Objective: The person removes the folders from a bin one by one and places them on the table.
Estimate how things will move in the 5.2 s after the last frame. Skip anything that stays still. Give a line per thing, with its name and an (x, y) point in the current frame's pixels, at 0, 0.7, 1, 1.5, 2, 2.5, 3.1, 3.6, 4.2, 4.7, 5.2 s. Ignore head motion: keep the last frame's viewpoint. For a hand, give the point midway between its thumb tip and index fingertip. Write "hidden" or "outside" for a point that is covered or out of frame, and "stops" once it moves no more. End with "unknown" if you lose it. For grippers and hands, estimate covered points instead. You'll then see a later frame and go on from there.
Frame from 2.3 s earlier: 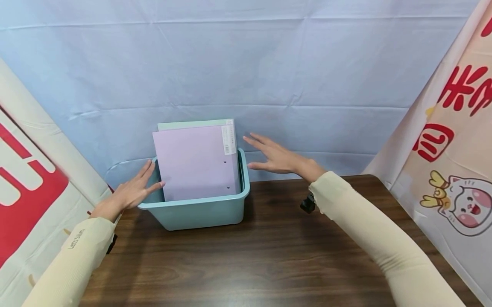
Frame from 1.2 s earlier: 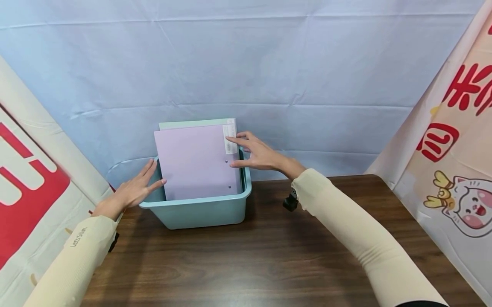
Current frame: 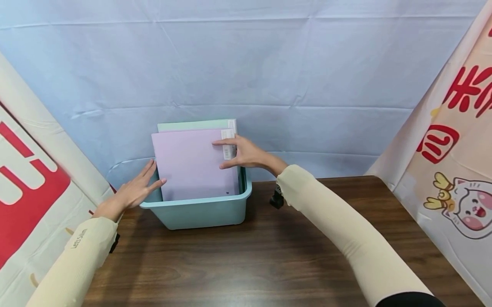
purple folder: (197, 166) (201, 165) (203, 165) (207, 160) (210, 153) (213, 144) (220, 132) (227, 121) (240, 109) (257, 107) (279, 112)
right hand: (222, 155) (226, 152) (229, 151) (236, 145) (241, 137) (248, 129) (260, 120) (273, 110) (291, 99) (310, 96) (330, 94)

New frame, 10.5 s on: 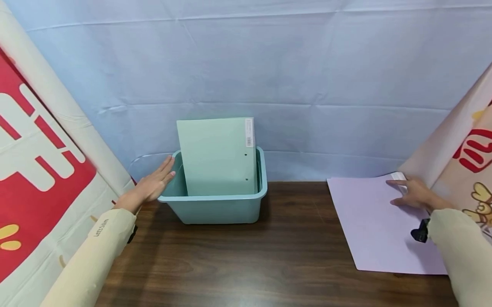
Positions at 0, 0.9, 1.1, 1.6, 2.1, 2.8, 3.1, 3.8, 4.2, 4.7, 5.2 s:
right hand: (395, 193) (397, 195) (398, 194) (398, 190) (392, 185) (379, 177) (373, 175) (351, 170) (340, 168) (331, 164) (321, 159)

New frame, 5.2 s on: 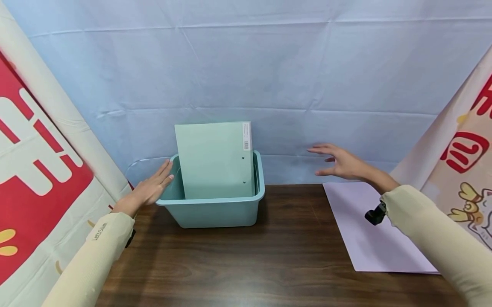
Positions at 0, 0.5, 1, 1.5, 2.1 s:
right hand: (317, 161) (305, 158) (293, 155) (282, 153) (269, 151)

